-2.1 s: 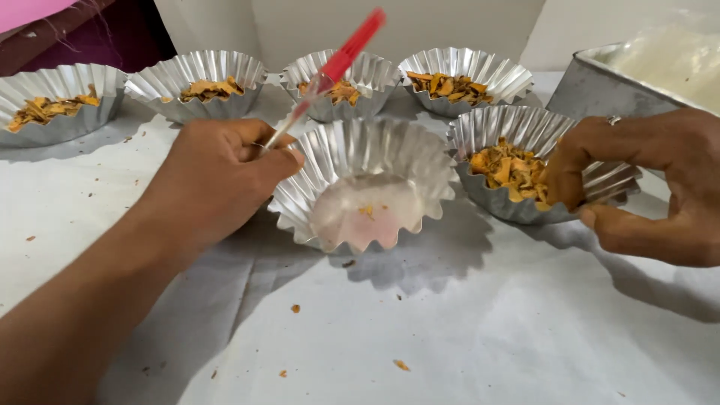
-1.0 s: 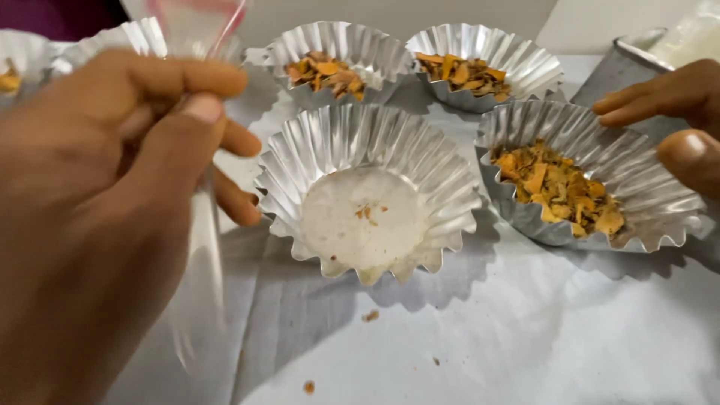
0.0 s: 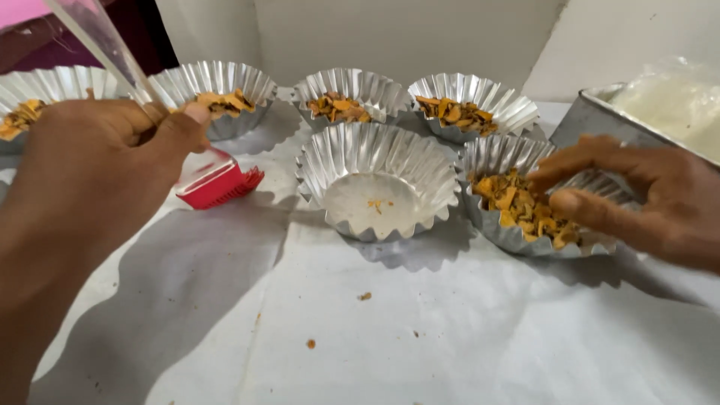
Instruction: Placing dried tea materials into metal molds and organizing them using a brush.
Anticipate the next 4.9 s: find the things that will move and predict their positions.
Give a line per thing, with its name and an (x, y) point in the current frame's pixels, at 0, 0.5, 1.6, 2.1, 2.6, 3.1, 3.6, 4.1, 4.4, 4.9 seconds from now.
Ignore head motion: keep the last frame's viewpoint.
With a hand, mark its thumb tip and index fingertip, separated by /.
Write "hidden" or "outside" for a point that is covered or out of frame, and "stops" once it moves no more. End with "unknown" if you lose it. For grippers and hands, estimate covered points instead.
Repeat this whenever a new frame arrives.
red silicone brush with clear handle: (152, 104) (306, 2) (352, 22) (391, 51) (305, 38) (361, 43) (377, 67) (364, 54) (259, 51) (254, 73)
orange dried tea piece: hidden hidden (493, 124) (527, 125) (497, 137) hidden hidden hidden hidden hidden
orange dried tea piece: hidden hidden hidden hidden hidden hidden (494, 135) (499, 113) (489, 112) hidden
left hand: (193, 116)/(187, 160) outside/(328, 53) outside/(402, 85) (433, 35)/(413, 133) outside/(335, 98) (402, 32)/(385, 124) (416, 50)/(438, 95) (396, 38)/(409, 65) (270, 41)/(292, 70) (284, 57)/(307, 99)
right hand: (562, 204)/(543, 184) (497, 197)/(502, 187) (526, 139)/(502, 138) (554, 129)/(526, 127) (514, 151)/(504, 142) (513, 218)/(515, 221) (522, 125)/(508, 141) (537, 99)/(508, 110) (506, 104)/(485, 114) (491, 200)/(484, 189)

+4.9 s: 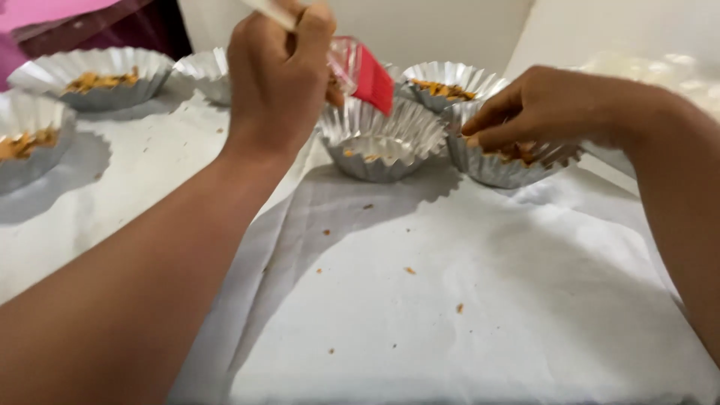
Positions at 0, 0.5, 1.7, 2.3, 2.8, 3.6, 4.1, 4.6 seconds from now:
red silicone brush with clear handle: (298, 28) (312, 34) (332, 28) (387, 48) (372, 42) (350, 34) (377, 35) (334, 27)
brown dried tea piece: hidden hidden hidden (469, 89) (392, 150) hidden hidden hidden
round dried tea slice: hidden hidden hidden hidden hidden hidden (471, 79) (501, 71)
left hand: (320, 15)/(334, 50) (333, 13)/(350, 57) (357, 14)/(351, 82) (417, 42)/(399, 101) unknown
right hand: (477, 147)/(473, 143) (484, 126)/(474, 124) (475, 153)/(471, 149) (486, 71)/(477, 85) (462, 54)/(441, 44) (483, 153)/(480, 149) (491, 65)/(480, 71) (525, 58)/(516, 56)

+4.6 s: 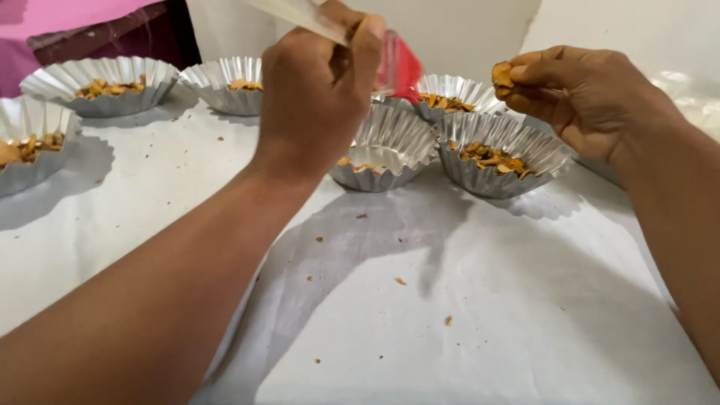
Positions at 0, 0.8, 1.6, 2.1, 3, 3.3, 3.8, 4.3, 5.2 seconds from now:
red silicone brush with clear handle: (338, 36) (327, 31) (360, 44) (343, 43) (312, 42) (318, 40) (314, 23) (279, 13) (238, 19)
round dried tea slice: (502, 79) (493, 78) (451, 91) hidden hidden hidden hidden hidden hidden
pinch of dried tea pieces: hidden hidden hidden hidden hidden (465, 119) (465, 60) (411, 72) (398, 77)
left hand: (374, 24)/(378, 58) outside/(312, 57) (351, 31)/(373, 54) unknown
right hand: (526, 66)/(517, 64) (512, 69)/(503, 72) (462, 78)/(455, 74) (415, 103)/(404, 61) (466, 150)/(471, 146) (476, 119)/(475, 112) (483, 54)/(473, 57) (427, 46)/(420, 53) (425, 64)/(417, 64)

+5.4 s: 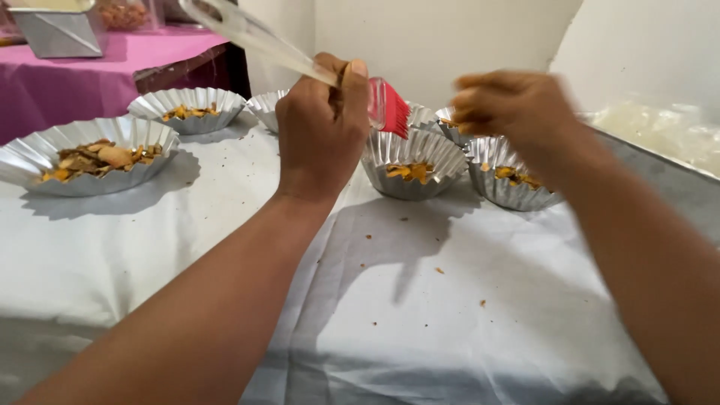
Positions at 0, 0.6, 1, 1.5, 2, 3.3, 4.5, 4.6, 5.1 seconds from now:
red silicone brush with clear handle: (315, 71) (324, 74) (360, 63) (345, 78) (352, 81) (346, 69) (418, 88) (368, 65) (373, 73)
pinch of dried tea pieces: hidden hidden hidden (484, 165) (493, 142) hidden hidden hidden hidden
left hand: (355, 65)/(356, 93) (358, 69)/(359, 100) (388, 55)/(390, 92) (383, 77)/(389, 105) (390, 78)/(396, 102) (384, 62)/(390, 83) (443, 92)/(447, 108) (415, 60)/(416, 76) (413, 70)/(413, 88)
right hand: (473, 92)/(462, 86) (506, 180)/(494, 178) (495, 173)/(490, 175) (486, 167)/(487, 171) (498, 131)/(493, 137) (499, 178)/(503, 170) (516, 117)/(505, 119) (504, 111)/(494, 110) (503, 178)/(507, 171)

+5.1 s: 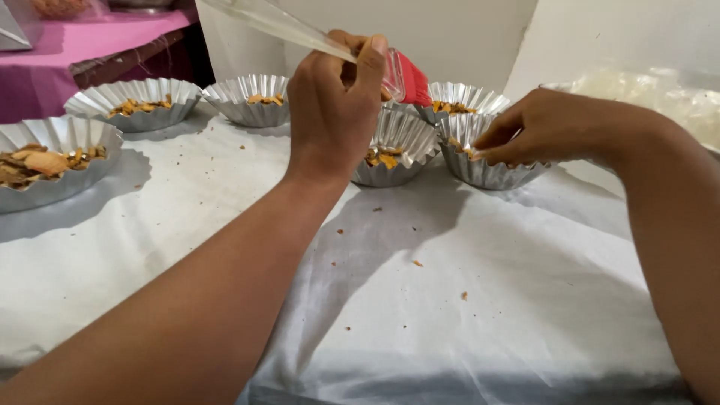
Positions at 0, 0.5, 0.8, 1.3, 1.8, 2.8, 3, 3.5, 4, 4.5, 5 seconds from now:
red silicone brush with clear handle: (335, 49) (340, 53) (357, 62) (412, 39) (323, 22) (351, 47) (358, 54) (412, 65) (351, 28) (338, 32) (362, 44)
pinch of dried tea pieces: hidden (479, 150) (484, 126) (495, 99) (393, 156) hidden hidden hidden hidden hidden hidden
pinch of dried tea pieces: hidden hidden hidden hidden hidden (461, 146) (473, 131) (485, 102) (491, 94) hidden hidden
left hand: (377, 44)/(381, 65) (383, 52)/(384, 73) (396, 54)/(405, 75) (443, 49)/(448, 75) (344, 1)/(356, 50) (379, 43)/(386, 62) (386, 46)/(395, 67) (433, 66)/(440, 73) (374, 25)/(381, 53) (356, 22)/(368, 59) (384, 37)/(388, 62)
right hand: (481, 158)/(485, 150) (492, 158)/(486, 157) (496, 126)/(488, 126) (512, 90)/(505, 97) (428, 105)/(418, 87) (474, 156)/(471, 154) (481, 137)/(475, 136) (501, 103)/(490, 108) (497, 91)/(489, 93) (452, 92)/(437, 78) (483, 164)/(459, 158)

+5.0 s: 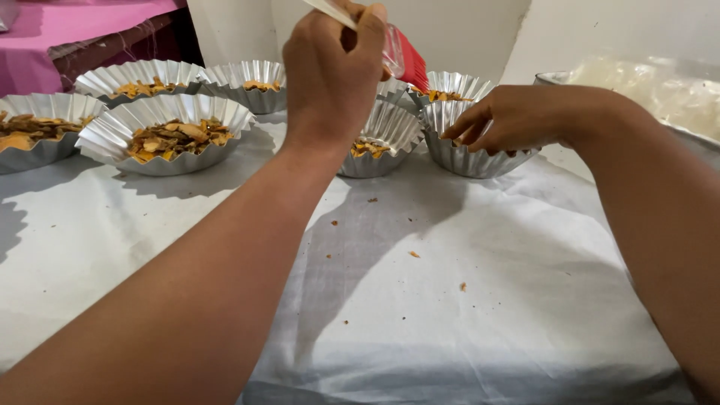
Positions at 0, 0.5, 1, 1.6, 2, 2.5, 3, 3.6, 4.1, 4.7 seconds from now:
red silicone brush with clear handle: (351, 23) (361, 35) (394, 44) outside outside (319, 0) (333, 15) (396, 50) (342, 4) (342, 12)
pinch of dried tea pieces: hidden (476, 121) (479, 93) (441, 66) hidden hidden hidden hidden hidden hidden
pinch of dried tea pieces: hidden hidden hidden hidden hidden hidden (448, 131) (471, 108) (439, 66) hidden
left hand: (374, 14)/(379, 43) (391, 26)/(401, 43) (429, 49)/(430, 67) outside/(320, 17) outside/(315, 13) outside/(331, 13) outside/(366, 39) (425, 58)/(428, 79) outside/(354, 14) outside/(346, 27)
right hand: (477, 151)/(452, 145) (470, 111)/(467, 113) (484, 73)/(478, 83) (435, 51)/(426, 55) (429, 49)/(417, 56) (481, 154)/(455, 146) (467, 145)/(462, 137) (489, 108)/(478, 109) (455, 84)/(448, 84) (480, 143)/(470, 130)

